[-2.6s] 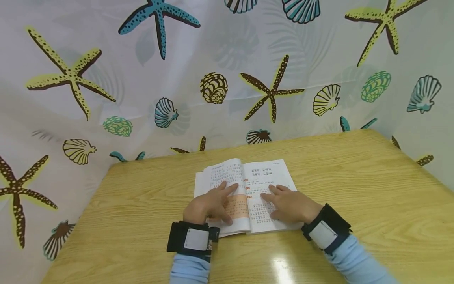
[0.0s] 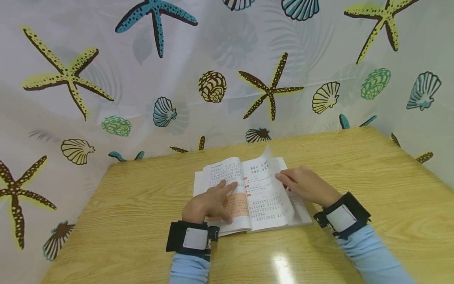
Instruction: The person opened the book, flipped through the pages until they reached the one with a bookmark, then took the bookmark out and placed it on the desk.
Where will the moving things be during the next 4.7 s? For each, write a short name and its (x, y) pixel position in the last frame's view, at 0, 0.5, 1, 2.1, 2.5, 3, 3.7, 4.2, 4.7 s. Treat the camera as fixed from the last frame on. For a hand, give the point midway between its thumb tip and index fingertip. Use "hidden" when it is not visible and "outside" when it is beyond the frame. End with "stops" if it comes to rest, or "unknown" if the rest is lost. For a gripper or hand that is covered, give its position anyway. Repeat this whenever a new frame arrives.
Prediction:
right hand: (277, 181) (248, 206) (247, 208) (269, 200) (285, 195) (288, 192) (292, 194) (289, 179) (289, 180)

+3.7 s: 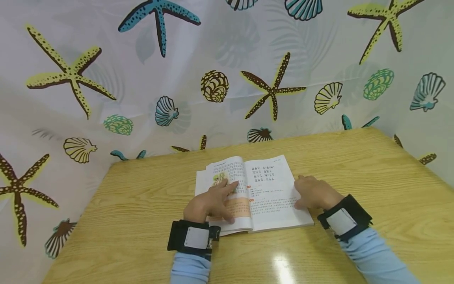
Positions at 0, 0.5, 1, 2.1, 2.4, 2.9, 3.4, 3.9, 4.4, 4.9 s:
right hand: (294, 194) (291, 179) (290, 181) (248, 210) (248, 209) (249, 209) (268, 201) (291, 194) (297, 196) (293, 190)

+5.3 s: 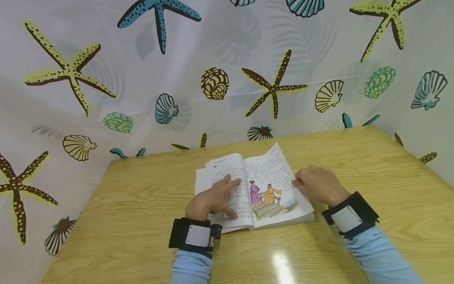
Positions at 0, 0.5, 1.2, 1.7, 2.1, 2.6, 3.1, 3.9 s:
right hand: (295, 183) (292, 181) (252, 206) (254, 205) (253, 204) (254, 204) (282, 193) (296, 195)

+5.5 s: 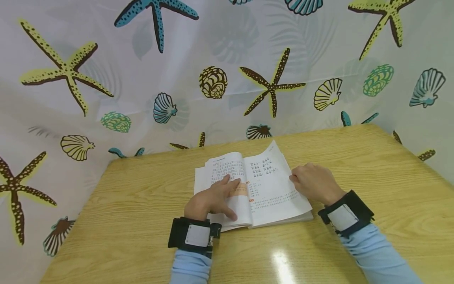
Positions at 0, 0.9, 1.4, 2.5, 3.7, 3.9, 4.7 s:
brown bookmark with pink tassel: hidden (256, 187) (256, 187) (256, 187) (256, 187) (258, 191) (272, 185)
right hand: (291, 177) (252, 200) (252, 201) (262, 188) (271, 192) (269, 198) (286, 192)

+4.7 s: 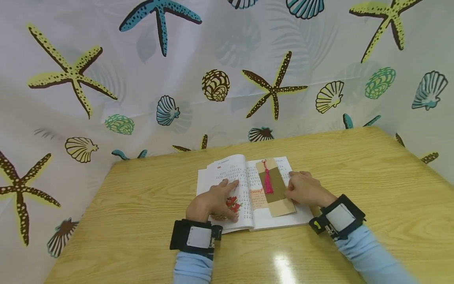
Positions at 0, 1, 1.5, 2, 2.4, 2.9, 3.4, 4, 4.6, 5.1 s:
illustrated Chinese book: hidden hidden hidden hidden (250, 192) (250, 193) (250, 193) (253, 188) (262, 190) (275, 192)
brown bookmark with pink tassel: (275, 187) (319, 183) (325, 183) (323, 180) stops
right hand: (288, 194) (331, 187) (338, 188) (322, 177) (283, 197) (283, 199) (283, 199) (290, 167) (300, 147) (293, 149)

